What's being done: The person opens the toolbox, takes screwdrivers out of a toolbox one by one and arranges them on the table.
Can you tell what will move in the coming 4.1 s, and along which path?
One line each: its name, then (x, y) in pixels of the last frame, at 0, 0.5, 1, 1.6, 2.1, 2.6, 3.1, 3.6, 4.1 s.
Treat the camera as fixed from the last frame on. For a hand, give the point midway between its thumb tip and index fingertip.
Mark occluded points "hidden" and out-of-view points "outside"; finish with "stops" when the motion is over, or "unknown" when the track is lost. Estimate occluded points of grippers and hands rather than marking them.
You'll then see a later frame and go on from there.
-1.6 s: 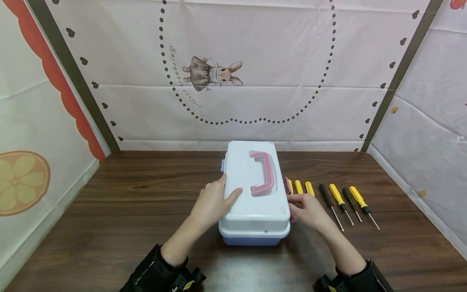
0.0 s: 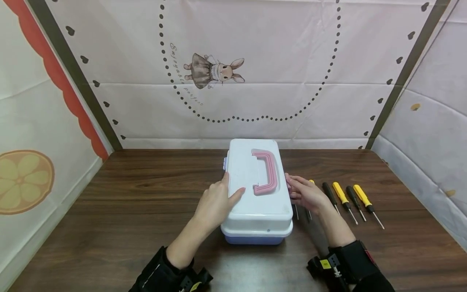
white and blue toolbox with pink handle: (257, 190) (257, 190) (257, 189) (256, 189) (254, 190) (248, 191) (239, 187) (244, 186) (244, 182)
left hand: (226, 179) (226, 179) (226, 179) (248, 191) (285, 216) (276, 217) (222, 215) (192, 191) (199, 185)
right hand: (276, 177) (276, 178) (276, 182) (274, 158) (251, 146) (256, 147) (270, 163) (275, 193) (277, 188)

